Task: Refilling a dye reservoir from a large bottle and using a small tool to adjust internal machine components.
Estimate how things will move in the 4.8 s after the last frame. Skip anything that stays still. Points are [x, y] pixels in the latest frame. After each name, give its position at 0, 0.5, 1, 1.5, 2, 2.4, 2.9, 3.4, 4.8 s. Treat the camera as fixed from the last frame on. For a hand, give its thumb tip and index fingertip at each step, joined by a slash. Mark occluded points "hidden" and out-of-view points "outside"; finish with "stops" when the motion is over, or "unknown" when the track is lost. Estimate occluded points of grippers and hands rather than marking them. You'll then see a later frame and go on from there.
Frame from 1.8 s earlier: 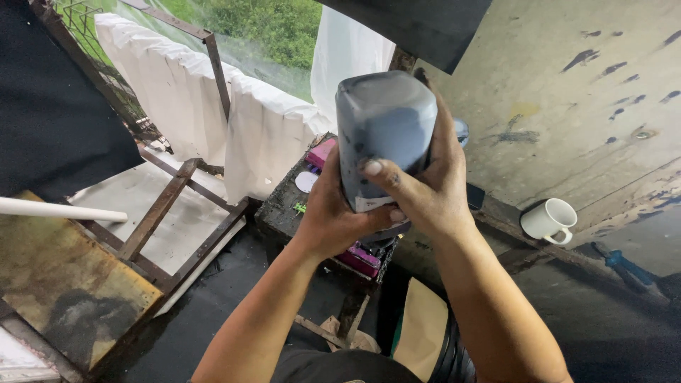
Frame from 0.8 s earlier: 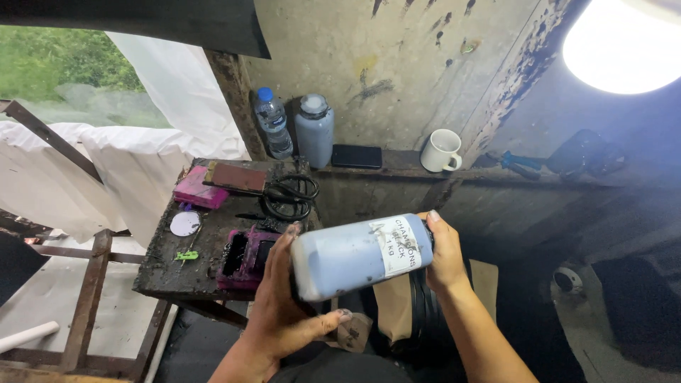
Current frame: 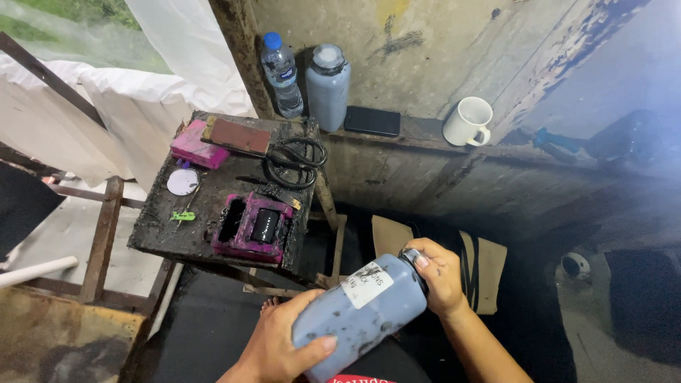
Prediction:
large blue-grey dye bottle with white label: [360, 314] [278, 257] [59, 204] [170, 133] [220, 144] [219, 145] [210, 143] [226, 150] [219, 157]
round black-stained bottle cap: [415, 269] [361, 217] [300, 218] [240, 220] [183, 221] [182, 220] [163, 207] [178, 213] [189, 220]
left hand: [331, 340]/[335, 299] [241, 296]/[190, 211] [74, 247]/outside [150, 254]/[45, 169] [216, 232]/[167, 205] [213, 235]/[173, 202] [155, 219]/[163, 180] [149, 208]/[181, 187] [164, 193]/[190, 198]
right hand: [418, 258]/[404, 258] [369, 213]/[354, 199] [262, 188]/[246, 158] [168, 195]/[182, 101] [189, 183]/[227, 120] [191, 178]/[233, 120] [168, 169]/[223, 113] [187, 180]/[242, 133] [195, 184]/[244, 134]

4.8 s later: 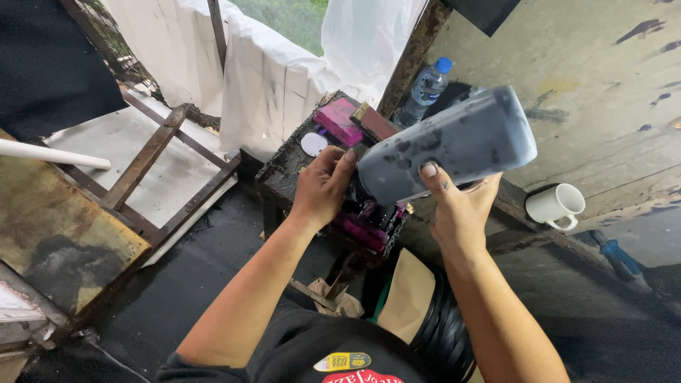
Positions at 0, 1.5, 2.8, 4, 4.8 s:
large blue-grey dye bottle with white label: [445, 147] [447, 151] [446, 150] [439, 167] [460, 173]
left hand: [354, 152]/[355, 165] [346, 153]/[349, 166] [342, 157]/[347, 172] [346, 164]/[351, 175] [345, 163]/[350, 177]
right hand: [418, 159]/[471, 138] [426, 171]/[475, 143] [438, 161]/[477, 148] [482, 151]/[434, 159] [468, 170]/[432, 170]

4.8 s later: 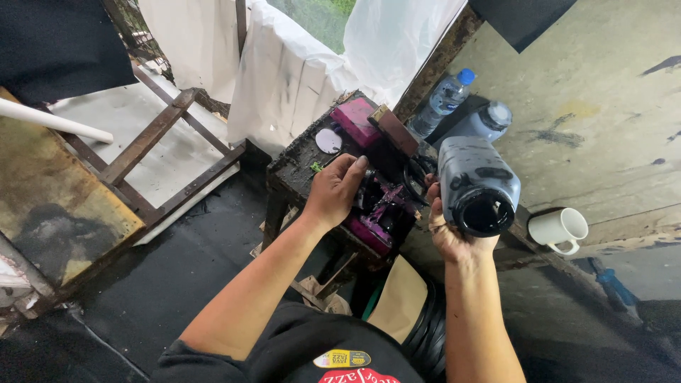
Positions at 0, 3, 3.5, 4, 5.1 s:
large blue-grey dye bottle with white label: [477, 186] [661, 290] [635, 279] [670, 269] [663, 269]
round black-stained bottle cap: [364, 190] hidden hidden [314, 191] [323, 192]
right hand: [485, 184]/[449, 180] [642, 302]/[596, 283] [624, 302]/[578, 282] [602, 263]/[631, 290] [587, 265]/[626, 281]

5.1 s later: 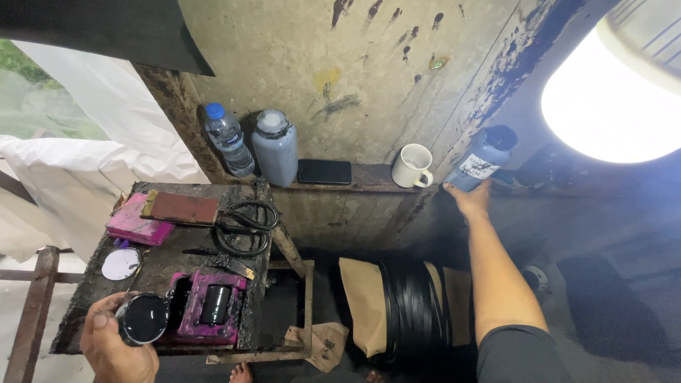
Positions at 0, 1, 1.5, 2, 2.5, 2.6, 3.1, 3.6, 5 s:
large blue-grey dye bottle with white label: [481, 160] [428, 180] [416, 185] [365, 166] [356, 162] stops
round black-stained bottle cap: [143, 318] [149, 319] [151, 320] [164, 312] [170, 304] [170, 306] [164, 303] [155, 300] [146, 298]
small dye-stained metal blade tool: [234, 267] [234, 267] [234, 267] [234, 267] [234, 267] [234, 267] [231, 268] [235, 265] [176, 299]
left hand: [104, 316]/[123, 298] [113, 315]/[132, 298] [114, 316]/[133, 300] [135, 304]/[150, 306] [141, 298]/[153, 293] [143, 297]/[154, 293] [144, 293]/[156, 285] [143, 288]/[152, 284] [139, 287]/[149, 282]
right hand: [446, 183]/[483, 173] [409, 196]/[434, 185] [395, 200]/[414, 189] [365, 182]/[397, 164] [378, 188]/[398, 182] [358, 203]/[370, 200] [249, 274]/[251, 263] [255, 264]/[254, 257] [192, 296]/[193, 300]

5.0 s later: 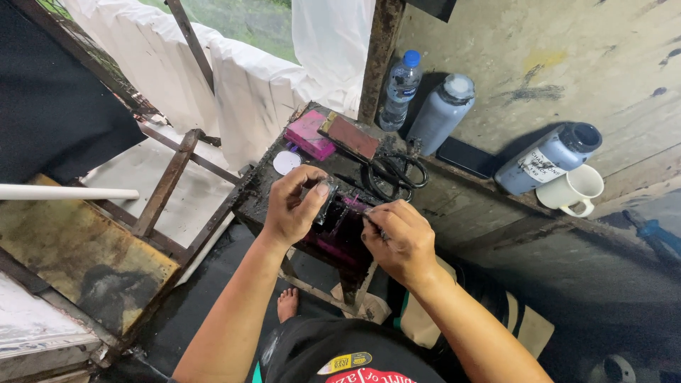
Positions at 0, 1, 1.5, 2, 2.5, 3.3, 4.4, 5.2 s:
small dye-stained metal blade tool: [355, 211] [346, 223] [349, 213] [359, 209] [351, 206] [354, 214] [345, 213] [351, 214]
right hand: [367, 214]/[368, 218] [358, 229]/[357, 232] [364, 220]/[363, 219] [369, 216]/[370, 216] [367, 215]/[365, 219] [368, 216]/[367, 220] [358, 225]/[354, 226] [363, 217]/[362, 222]

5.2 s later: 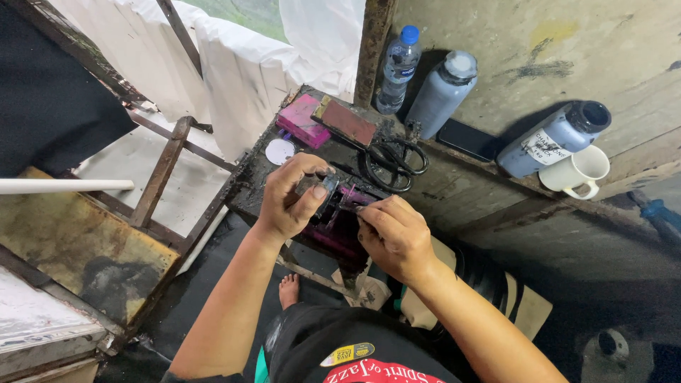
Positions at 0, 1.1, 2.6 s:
round black-stained bottle cap: [325, 194] [311, 190] [299, 185]
left hand: [321, 183]/[324, 172] [310, 184]/[314, 174] [296, 185]/[298, 167]
right hand: [361, 212]/[359, 217] [378, 225]/[371, 226] [376, 226]/[371, 226]

